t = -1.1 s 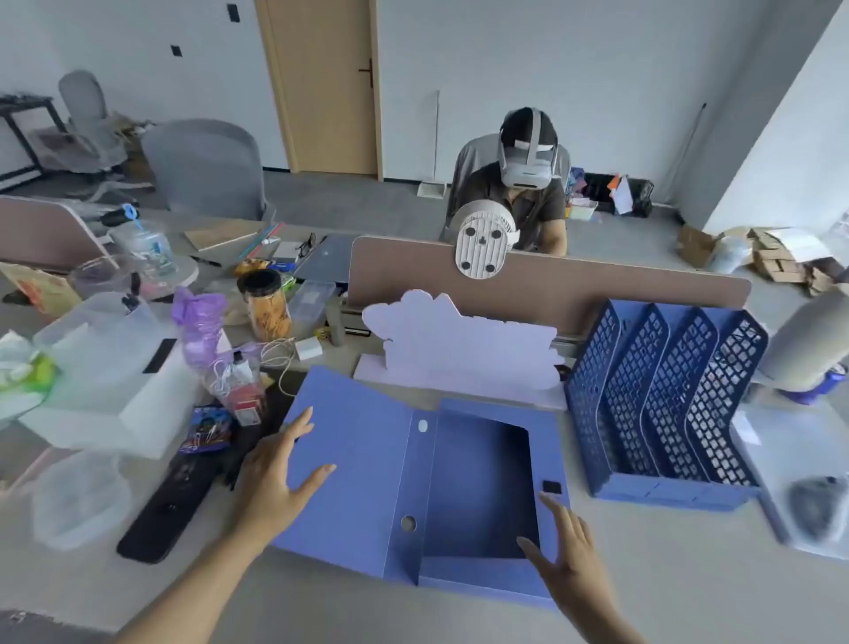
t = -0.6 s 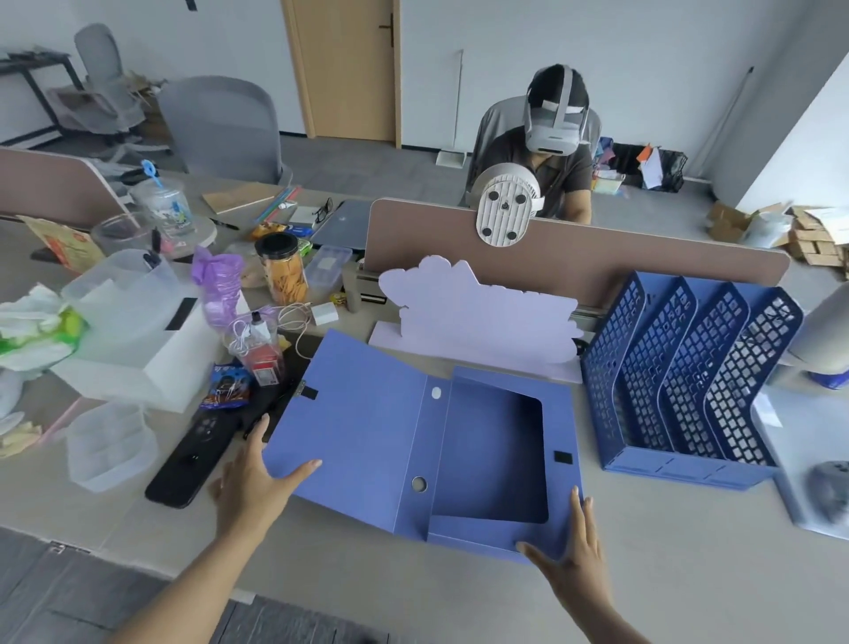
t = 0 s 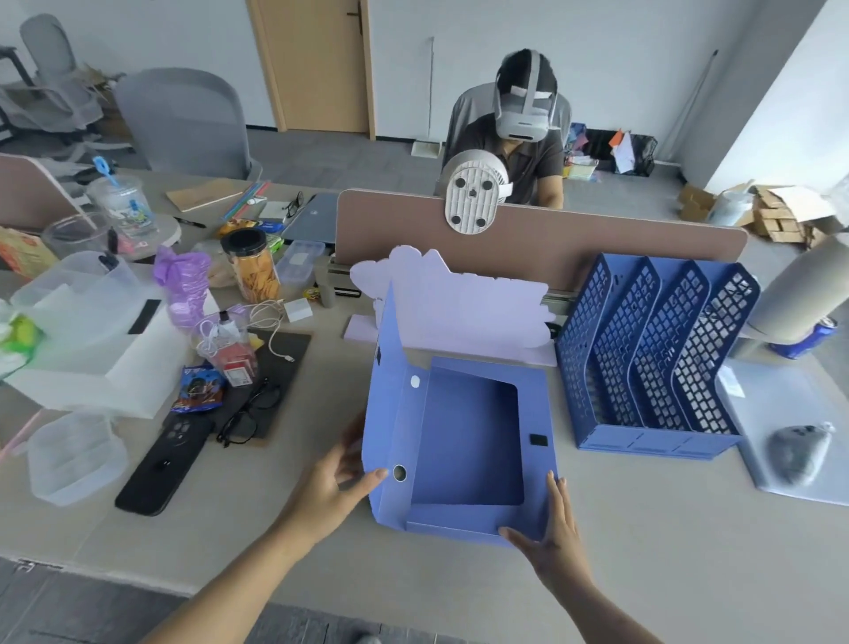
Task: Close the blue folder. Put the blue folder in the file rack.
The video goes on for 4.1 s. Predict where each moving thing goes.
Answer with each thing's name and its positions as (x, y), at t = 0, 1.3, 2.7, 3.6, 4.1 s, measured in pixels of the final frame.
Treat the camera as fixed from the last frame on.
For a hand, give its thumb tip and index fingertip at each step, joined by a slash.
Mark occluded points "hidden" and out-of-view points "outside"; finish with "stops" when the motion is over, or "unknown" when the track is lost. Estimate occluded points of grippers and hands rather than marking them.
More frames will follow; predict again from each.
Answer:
blue box folder: (462, 441) (485, 443) (486, 448) (481, 445) (527, 369)
left hand: (390, 475)/(377, 420) (464, 469)/(416, 425) (471, 485)/(415, 429) (469, 484)/(425, 396) (496, 424)/(459, 324)
right hand: (501, 530)/(551, 474) (552, 517)/(564, 479) (537, 502)/(562, 458) (527, 482)/(550, 436) (598, 409)/(622, 370)

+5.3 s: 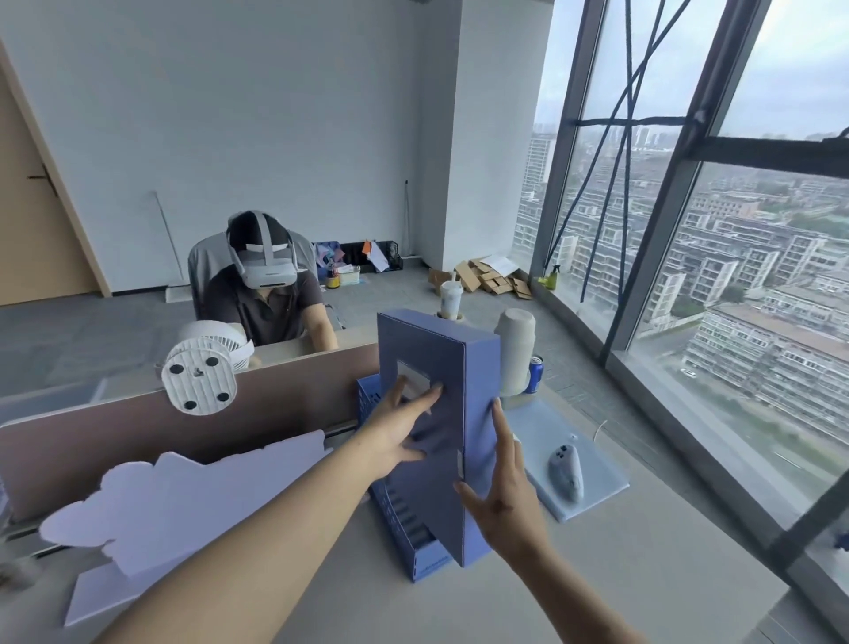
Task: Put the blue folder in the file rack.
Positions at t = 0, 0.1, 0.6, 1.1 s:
blue box folder: (438, 428) (431, 418) (420, 412) (414, 437)
left hand: (443, 383)/(422, 374) (448, 375)/(426, 366) (426, 399)/(407, 380) (423, 441)/(396, 416)
right hand: (459, 481)/(497, 402) (449, 476)/(486, 400) (423, 485)/(459, 434) (422, 525)/(454, 472)

